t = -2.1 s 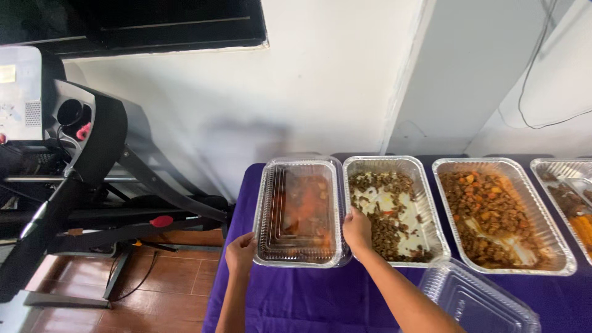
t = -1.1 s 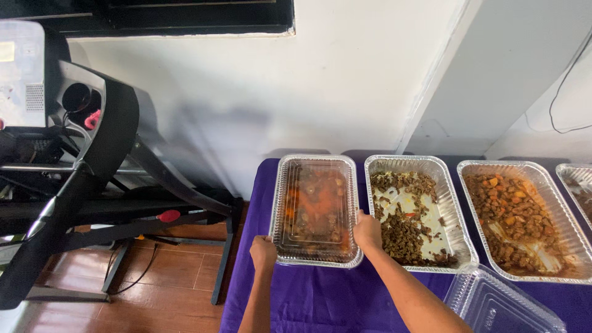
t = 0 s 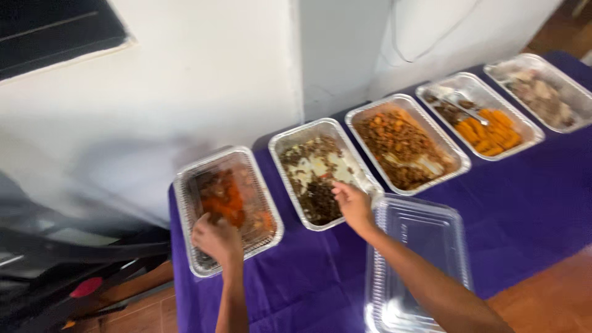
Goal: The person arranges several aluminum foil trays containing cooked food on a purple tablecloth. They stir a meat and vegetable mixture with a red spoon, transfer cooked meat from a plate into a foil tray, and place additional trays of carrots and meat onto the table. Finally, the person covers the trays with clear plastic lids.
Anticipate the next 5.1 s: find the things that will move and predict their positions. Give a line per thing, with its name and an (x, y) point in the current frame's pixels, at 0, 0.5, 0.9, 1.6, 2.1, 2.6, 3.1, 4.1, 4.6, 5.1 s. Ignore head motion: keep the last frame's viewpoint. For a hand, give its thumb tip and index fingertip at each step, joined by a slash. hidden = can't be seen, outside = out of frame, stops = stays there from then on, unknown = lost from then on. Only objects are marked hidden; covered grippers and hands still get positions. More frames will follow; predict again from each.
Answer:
clear plastic lid: (228, 209) (228, 209) (228, 209) (232, 205) (230, 204) (235, 198) (237, 195) (234, 204) (238, 195) (238, 195)
stack of clear plastic lids: (418, 266) (418, 266) (418, 266) (418, 266) (418, 266) (418, 266) (418, 266) (418, 266) (418, 266) (444, 283)
left hand: (221, 222)/(209, 218) (217, 234)/(206, 230) (168, 239)/(163, 240) (186, 178)/(187, 181) (185, 179)/(185, 177) (193, 171)/(192, 170) (194, 164)/(196, 165) (194, 209)/(196, 210) (238, 184)/(242, 184) (385, 254)/(372, 241)
right hand: (337, 191)/(335, 183) (328, 218)/(324, 217) (271, 189)/(270, 186) (251, 144)/(253, 144) (241, 141)/(242, 140) (199, 158)/(202, 159) (197, 156)/(202, 156) (242, 148)/(241, 143) (357, 161)/(358, 153) (457, 242)/(454, 249)

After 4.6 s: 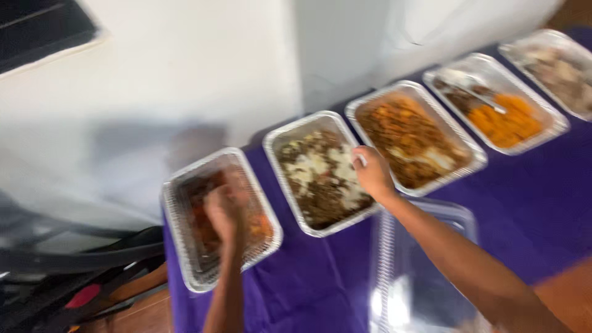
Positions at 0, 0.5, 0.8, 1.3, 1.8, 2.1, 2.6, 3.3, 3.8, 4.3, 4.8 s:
stack of clear plastic lids: (426, 273) (435, 283) (465, 285) (486, 263) (484, 263) (481, 262) (475, 263) (469, 261) (483, 254) (466, 259) (440, 257)
clear plastic lid: hidden hidden hidden hidden hidden hidden hidden hidden (471, 283) (564, 274) outside
left hand: (228, 192)/(232, 190) (389, 256)/(374, 243) (413, 247)/(400, 242) (450, 220)/(442, 203) (486, 273)/(485, 232) (483, 271)/(485, 232) (509, 262)/(498, 223) (538, 274)/(544, 216) (547, 256)/(538, 204) (543, 256)/(525, 204) (529, 280)/(503, 237)
right hand: (354, 159)/(355, 150) (463, 236)/(461, 243) (501, 242)/(497, 247) (534, 242)/(534, 243) (556, 234)/(549, 225) (555, 231)/(551, 228) (557, 225)/(552, 224) (553, 236)/(547, 232) (511, 266)/(494, 285) outside outside

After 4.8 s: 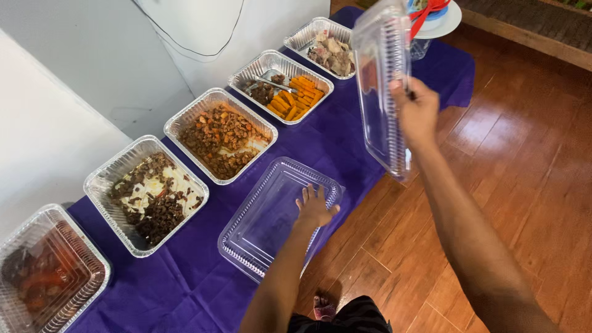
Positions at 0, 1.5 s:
stack of clear plastic lids: (279, 218) (274, 238)
clear plastic lid: (382, 88) (308, 154)
left hand: (340, 207)/(319, 182) (292, 146)/(294, 132)
right hand: (393, 85)/(388, 82) (295, 131)/(289, 124)

